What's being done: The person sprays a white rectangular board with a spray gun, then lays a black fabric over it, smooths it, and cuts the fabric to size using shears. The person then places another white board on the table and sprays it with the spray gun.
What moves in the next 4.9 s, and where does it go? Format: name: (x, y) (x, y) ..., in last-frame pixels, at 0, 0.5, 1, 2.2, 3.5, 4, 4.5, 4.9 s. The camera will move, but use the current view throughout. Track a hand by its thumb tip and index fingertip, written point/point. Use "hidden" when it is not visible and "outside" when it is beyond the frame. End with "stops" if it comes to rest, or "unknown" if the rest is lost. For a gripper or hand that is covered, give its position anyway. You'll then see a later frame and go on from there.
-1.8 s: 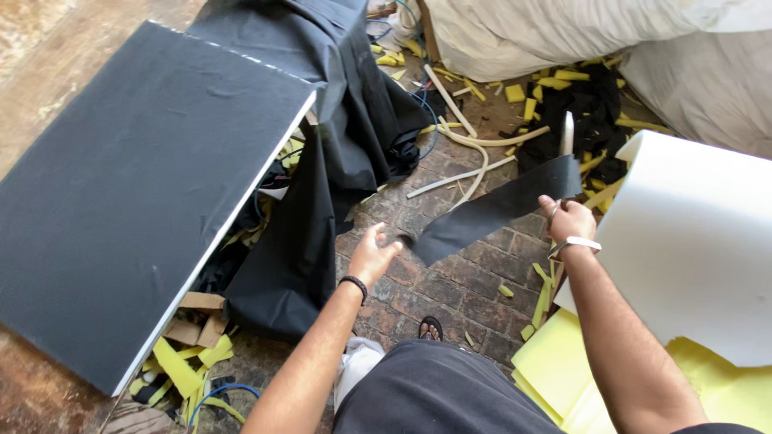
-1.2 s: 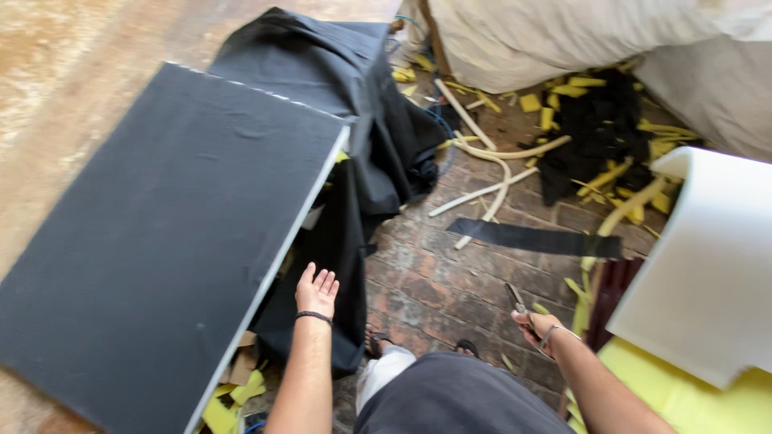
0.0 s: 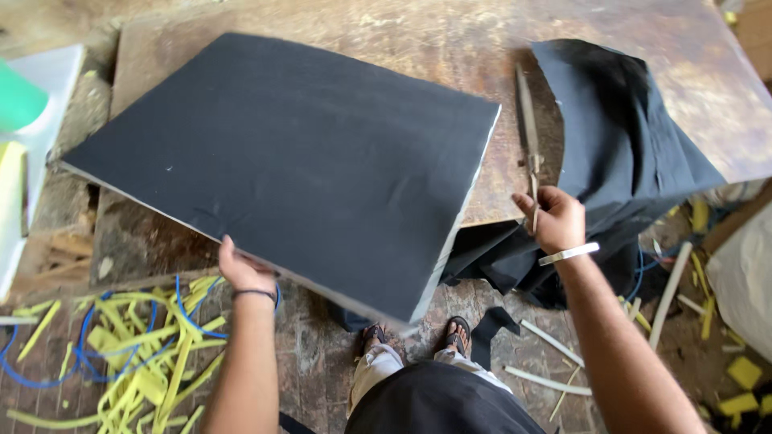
metal shears: (531, 151) (435, 170) (417, 170) (375, 221) (397, 228) (421, 236) (513, 253) (476, 254)
black fabric-covered foam board: (308, 169) (294, 196) (285, 218) (266, 145) (297, 166) (291, 181) (314, 182) (314, 182)
left hand: (245, 234)/(266, 221) (320, 336)/(313, 331) (249, 367)/(248, 390) (297, 269)/(310, 271) (244, 275)/(253, 284) (335, 268)/(335, 272) (443, 269)/(446, 274) (450, 269)/(452, 274)
right hand: (513, 198)/(521, 207) (434, 208)/(458, 204) (429, 201)/(444, 192) (374, 257)/(385, 260) (400, 260)/(408, 266) (438, 264)/(450, 270) (549, 262)/(558, 261) (506, 261)/(519, 258)

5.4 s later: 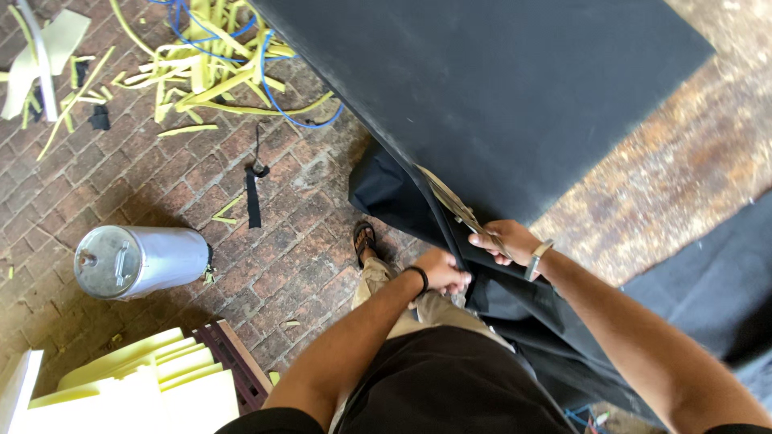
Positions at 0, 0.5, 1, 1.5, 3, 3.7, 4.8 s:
metal shears: (460, 211) (396, 129) (404, 127) (393, 128) outside outside (281, 3)
thin black fabric trimming: (442, 223) (413, 195) (382, 130) (367, 124) (332, 169) hidden hidden
left hand: (469, 278)/(462, 282) (444, 287)/(433, 287) (371, 124)/(367, 127) (374, 127)/(366, 137) (339, 182)/(333, 188) (265, 100)/(268, 103) (273, 1)/(278, 9)
right hand: (471, 237)/(486, 249) (403, 151)/(420, 164) (414, 155)/(430, 164) (402, 152)/(418, 162) (280, 13)/(300, 27) (286, 10)/(305, 25) (288, 23)/(302, 34)

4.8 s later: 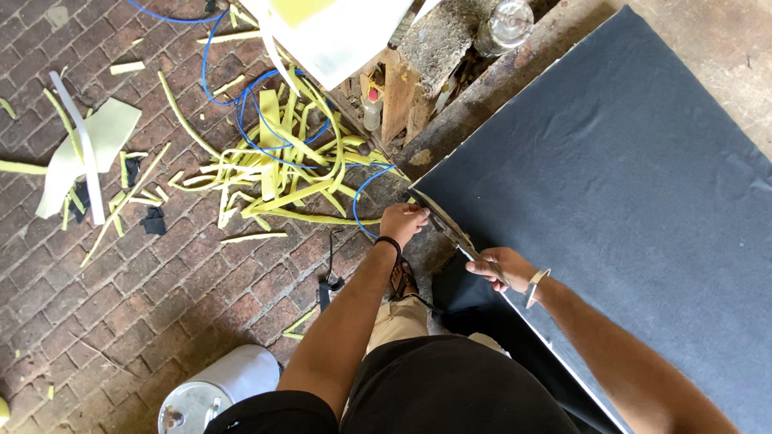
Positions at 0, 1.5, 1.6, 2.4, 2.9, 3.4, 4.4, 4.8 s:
metal shears: (456, 236) outside outside outside stops
black fabric-covered foam board: (621, 229) (621, 229) (621, 229) (711, 323) (667, 202) outside hidden hidden
left hand: (425, 211)/(423, 213) (571, 320)/(571, 283) (568, 324)/(568, 288) (622, 310)/(596, 291) (517, 272)/(501, 247) outside (525, 193)/(531, 195) (618, 303)/(616, 303)
right hand: (468, 266)/(483, 276) outside outside outside outside outside (635, 324)/(626, 317) outside

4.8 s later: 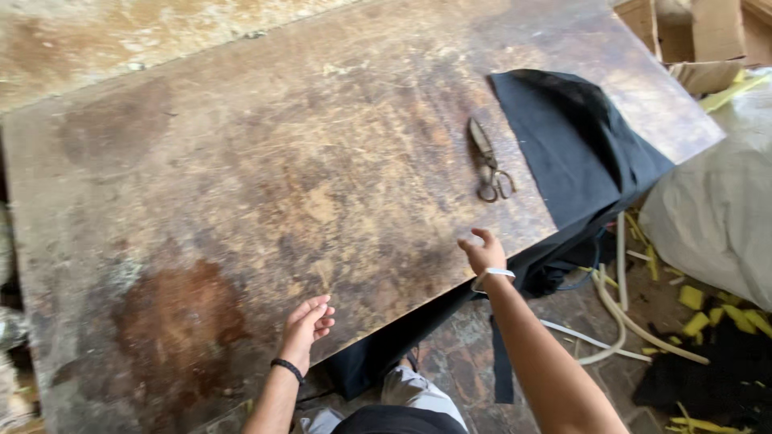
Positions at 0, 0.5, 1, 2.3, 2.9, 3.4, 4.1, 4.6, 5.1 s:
metal shears: (489, 162) (504, 164) (345, 254) (164, 338) hidden hidden hidden hidden hidden
left hand: (323, 305)/(329, 298) (342, 311)/(344, 304) (315, 330)/(304, 324) (195, 375)/(196, 368) (357, 353)/(357, 336) (506, 384)/(512, 372) outside outside outside
right hand: (461, 240)/(474, 228) (492, 197)/(498, 196) (357, 306)/(352, 290) (342, 381)/(343, 372) outside outside outside outside outside

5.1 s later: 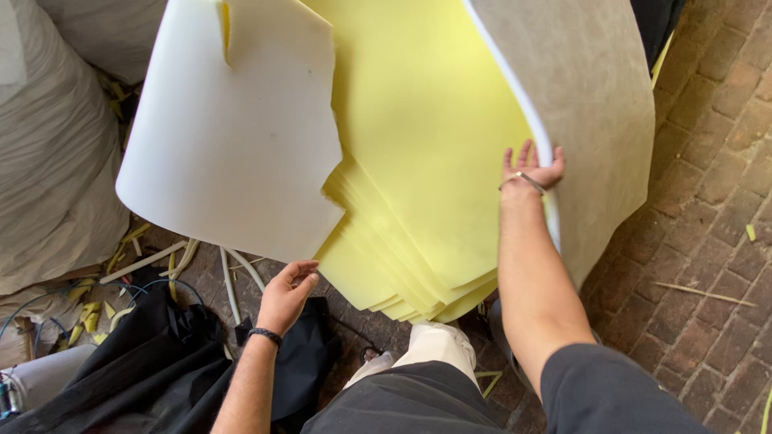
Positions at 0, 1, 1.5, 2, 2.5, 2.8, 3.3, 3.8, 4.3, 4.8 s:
white foam board with a yellowed edge and grey back: (581, 115) (343, 28) outside outside outside outside outside outside outside outside
left hand: (314, 279)/(313, 266) (228, 318)/(220, 300) outside outside outside outside outside outside outside outside
right hand: (561, 152)/(548, 147) outside outside/(13, 226) outside outside outside outside outside outside outside

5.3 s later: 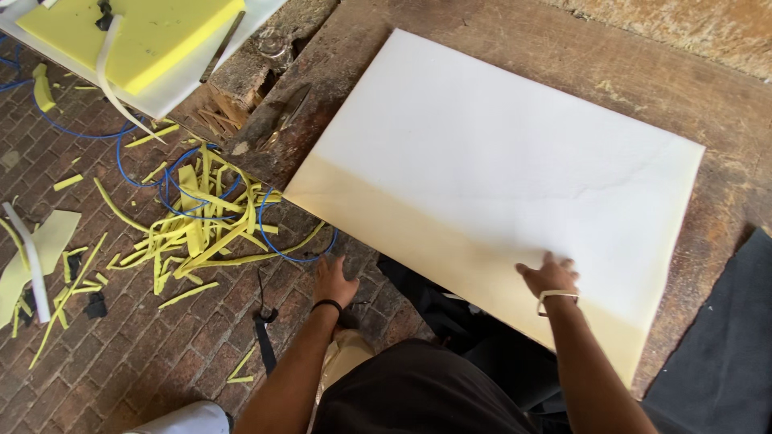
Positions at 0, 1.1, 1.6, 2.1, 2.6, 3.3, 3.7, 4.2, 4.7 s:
white foam board with a yellowed edge and grey back: (507, 193) (507, 210) stops
metal spray gun with blue hose: (277, 57) (277, 57) (277, 57) (277, 57) (286, 50) outside outside (328, 53) (380, 58)
left hand: (358, 278)/(342, 254) (284, 187)/(283, 175) (285, 164)/(283, 155) (280, 94)/(268, 78) (305, 76)/(285, 42) (228, 0)/outside outside (305, 114)/(301, 90) (272, 203)/(268, 211)
right hand: (515, 268)/(550, 256) (363, 181)/(385, 169) (345, 193)/(376, 157) (347, 191)/(382, 155) (356, 182)/(388, 155) (363, 179)/(393, 156) (319, 146)/(354, 136) (319, 105)/(342, 89) (363, 98)/(373, 104)

